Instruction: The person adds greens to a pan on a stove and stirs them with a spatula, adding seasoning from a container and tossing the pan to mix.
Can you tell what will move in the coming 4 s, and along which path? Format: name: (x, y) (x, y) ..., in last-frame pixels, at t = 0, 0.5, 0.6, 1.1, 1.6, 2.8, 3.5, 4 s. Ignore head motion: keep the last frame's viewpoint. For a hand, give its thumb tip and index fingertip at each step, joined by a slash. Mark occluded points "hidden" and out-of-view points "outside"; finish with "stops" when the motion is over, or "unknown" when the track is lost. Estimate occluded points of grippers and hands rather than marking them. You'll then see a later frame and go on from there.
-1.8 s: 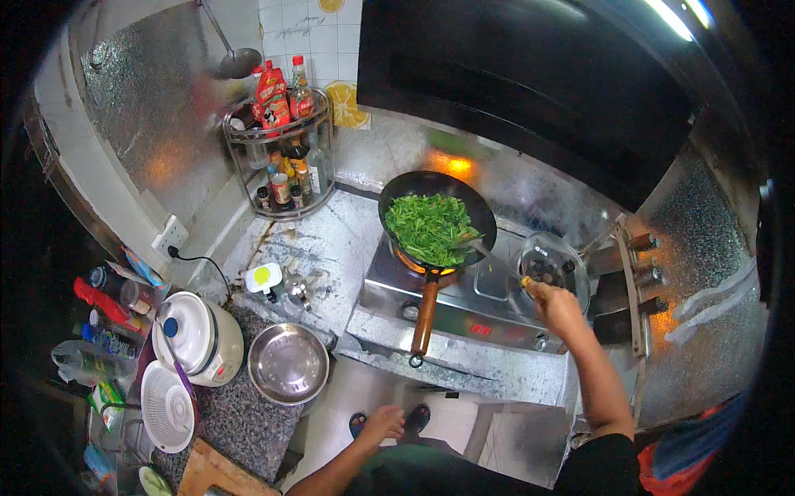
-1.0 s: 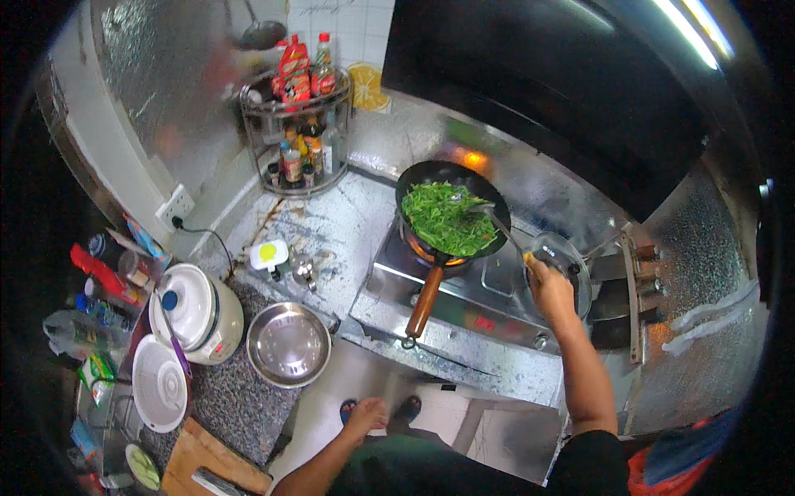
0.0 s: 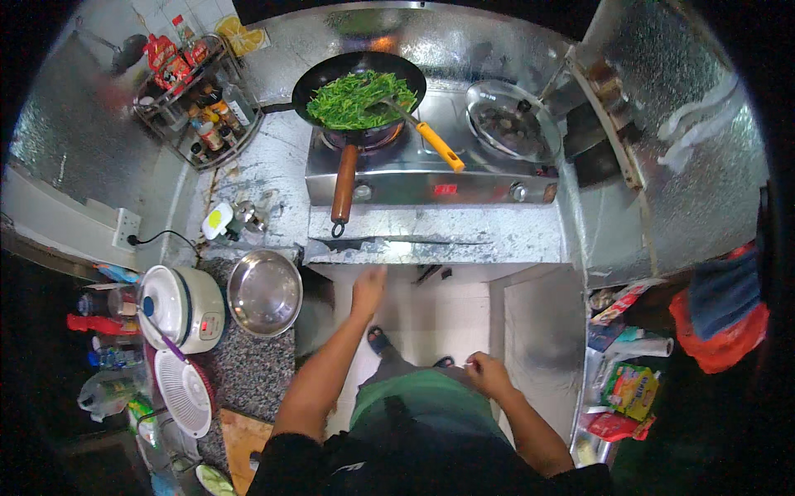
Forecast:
yellow and green seasoning pouch: (632, 391) (632, 391) (632, 391) (632, 391) (632, 391) (632, 391) (630, 384) (638, 417)
left hand: (384, 270)/(381, 283) (354, 188)/(359, 202) (355, 187)/(358, 200) (357, 191)/(347, 198) (359, 191)/(348, 195) (456, 340)/(452, 340) (508, 411)/(503, 406) (602, 398)/(613, 380)
right hand: (469, 368)/(472, 364) (492, 427)/(492, 431) (484, 431)/(484, 434) (494, 416)/(492, 420) (493, 420)/(493, 423) (557, 430)/(558, 429) (604, 400)/(602, 397) (603, 434)/(604, 432)

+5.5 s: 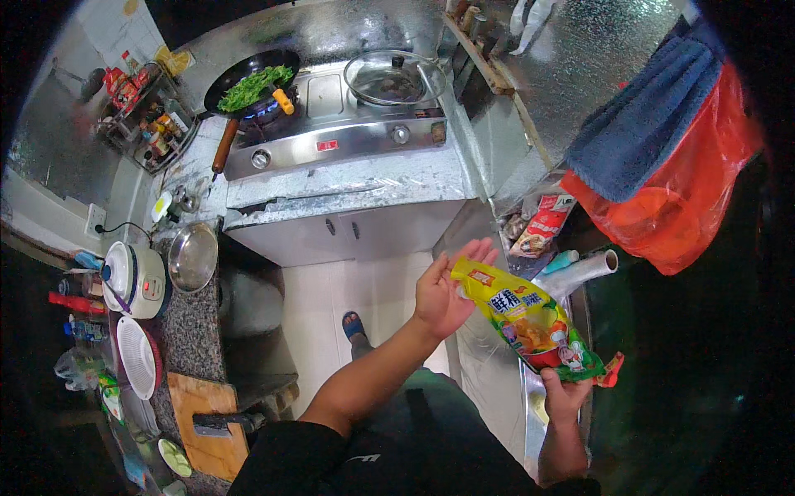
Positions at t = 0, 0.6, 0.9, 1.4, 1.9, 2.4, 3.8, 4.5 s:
yellow and green seasoning pouch: (528, 322) (515, 327) (517, 326) (522, 317) (531, 309) (535, 307) (573, 324) (569, 310)
small heap of pale seasoning granules: hidden hidden hidden (456, 296) (459, 295) (460, 296) (439, 320) (382, 314)
left hand: (446, 254)/(477, 241) (447, 259)/(474, 244) (446, 259)/(473, 245) (449, 259)/(477, 245) (452, 259)/(478, 244) (456, 261)/(481, 250) (441, 282)/(467, 279) (378, 280)/(400, 269)
right hand: (542, 374)/(561, 344) (549, 364)/(558, 339) (553, 358)/(559, 337) (562, 351)/(568, 332) (573, 345)/(576, 332) (575, 341)/(577, 330) (550, 346)/(534, 325) (514, 351)/(491, 344)

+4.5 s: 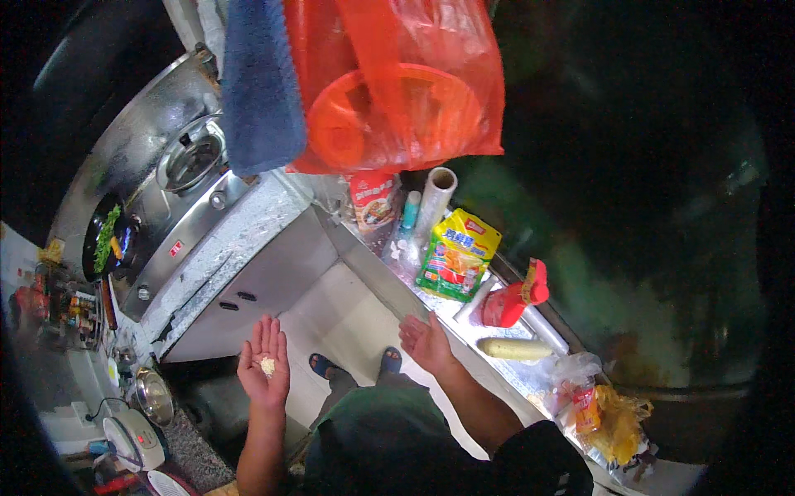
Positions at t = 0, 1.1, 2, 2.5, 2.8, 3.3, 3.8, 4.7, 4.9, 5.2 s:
metal spatula with yellow handle: (114, 243) (114, 239) (112, 195) (123, 240) (111, 241) (111, 241) (115, 212) (108, 237) (109, 227) (107, 238)
chopped leafy greens: (106, 238) (106, 238) (106, 238) (106, 238) (106, 238) (106, 238) (105, 241) (101, 248) (90, 251) (97, 249)
small heap of pale seasoning granules: (267, 366) (78, 308) hidden hidden hidden hidden hidden hidden hidden hidden
left hand: (246, 341)/(257, 321) (63, 304)/(65, 285) (63, 213)/(70, 213) (71, 219)/(71, 211) (48, 236)/(62, 223) (63, 270)/(74, 266) (128, 294)/(132, 293) (133, 286)/(138, 290) stops
right hand: (434, 315)/(408, 321) (154, 252)/(134, 240) (125, 194)/(127, 183) (143, 249)/(127, 250) (120, 235)/(108, 223) (114, 207)/(112, 196) (128, 214)/(122, 208) (126, 224)/(122, 220) (129, 211)/(123, 207) (127, 224)/(123, 219)

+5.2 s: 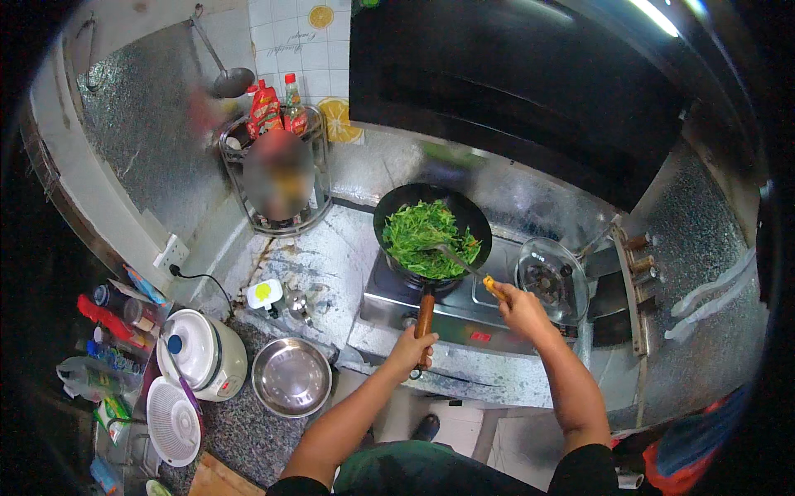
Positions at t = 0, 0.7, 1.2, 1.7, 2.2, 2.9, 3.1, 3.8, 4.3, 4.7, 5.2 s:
metal spatula with yellow handle: (470, 268) (463, 235) (503, 268) (614, 321) (655, 345) (619, 316) (620, 336) (547, 273) (470, 278) stops
black wok with wooden handle: (432, 234) (435, 234) (434, 234) (429, 262) (431, 263) (434, 206) (417, 258) (427, 233) (435, 231) (427, 231) (427, 231)
chopped leafy greens: (429, 241) (431, 240) (431, 242) (429, 271) (440, 225) (432, 216) (434, 213) (422, 246) (427, 241) stops
left hand: (437, 335)/(429, 335) (436, 334)/(427, 334) (435, 324)/(434, 326) (418, 354)/(406, 363) (425, 357)/(416, 369) (435, 304)/(428, 316) (415, 369)/(407, 382) (428, 323)/(420, 328) (435, 310)/(442, 321) (383, 422)/(381, 418) outside
right hand: (511, 301)/(507, 285) (488, 266)/(485, 253) (536, 312)/(534, 293) (604, 395)/(617, 375) (627, 411)/(641, 395) (604, 396)/(617, 376) (602, 406)/(615, 388) (561, 341)/(566, 320) (500, 313)/(503, 297) (517, 382)/(515, 384) (452, 404)/(455, 406)

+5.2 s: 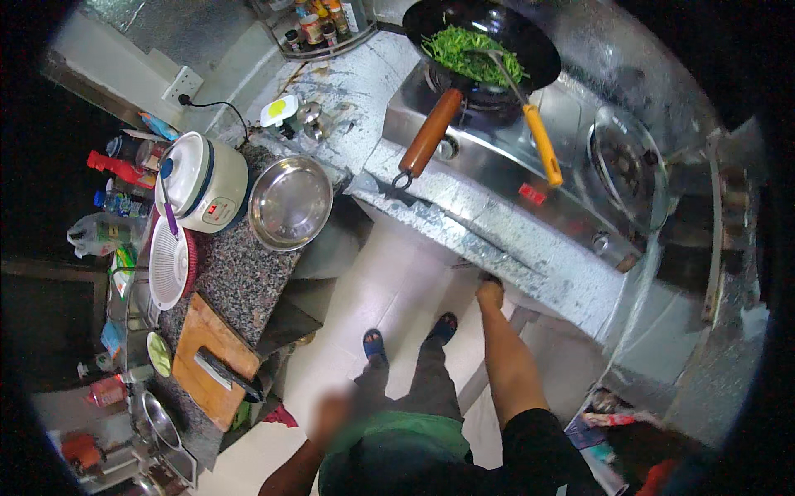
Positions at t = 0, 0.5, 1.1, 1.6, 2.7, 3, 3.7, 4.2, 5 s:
metal spatula with yellow handle: (522, 99) (522, 99) (522, 99) (518, 93) (566, 345) (479, 377) (492, 321) (478, 286) (463, 354)
grey cabinet door with dark handle: (515, 301) (517, 354) (529, 362) stops
grey cabinet door with dark handle: hidden (413, 234) (413, 234) (413, 234) (413, 234) (413, 234) (380, 264) (340, 256) (364, 272)
left hand: (344, 400)/(342, 398) (315, 406)/(312, 403) (346, 397)/(346, 391) (345, 389)/(342, 385) (356, 380)/(357, 372) (418, 302)/(411, 286) (381, 312)/(381, 302) (311, 317)/(311, 310) (381, 323)/(380, 316)
right hand: (482, 282)/(484, 286) (483, 397)/(487, 395) (453, 392)/(456, 386) (532, 160)/(547, 131) (541, 424)/(522, 412) (460, 432)/(453, 423) (475, 358)/(472, 354) (477, 328)/(474, 321) (481, 421)/(476, 408)

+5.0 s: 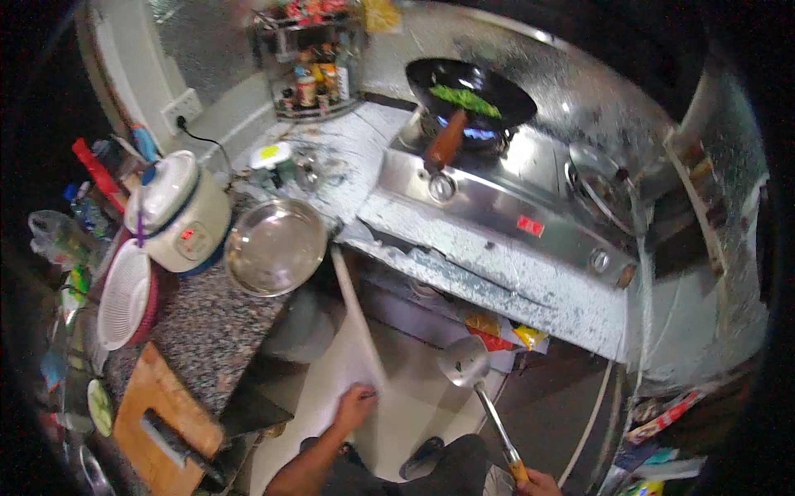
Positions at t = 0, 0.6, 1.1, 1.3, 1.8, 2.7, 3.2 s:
metal spatula with yellow handle: (489, 409) (547, 331) (562, 87) (528, 97) (527, 120) stops
grey cabinet door with dark handle: (354, 341) (398, 313) stops
left hand: (375, 397)/(374, 389) (367, 482)/(366, 466) (328, 494)/(320, 484) outside outside outside (391, 465)/(387, 460)
right hand: (524, 478)/(511, 469) outside/(600, 481) (586, 146)/(582, 152) (564, 144)/(561, 149) (594, 174)/(557, 182) (476, 299)/(477, 300) (501, 335)/(505, 333)

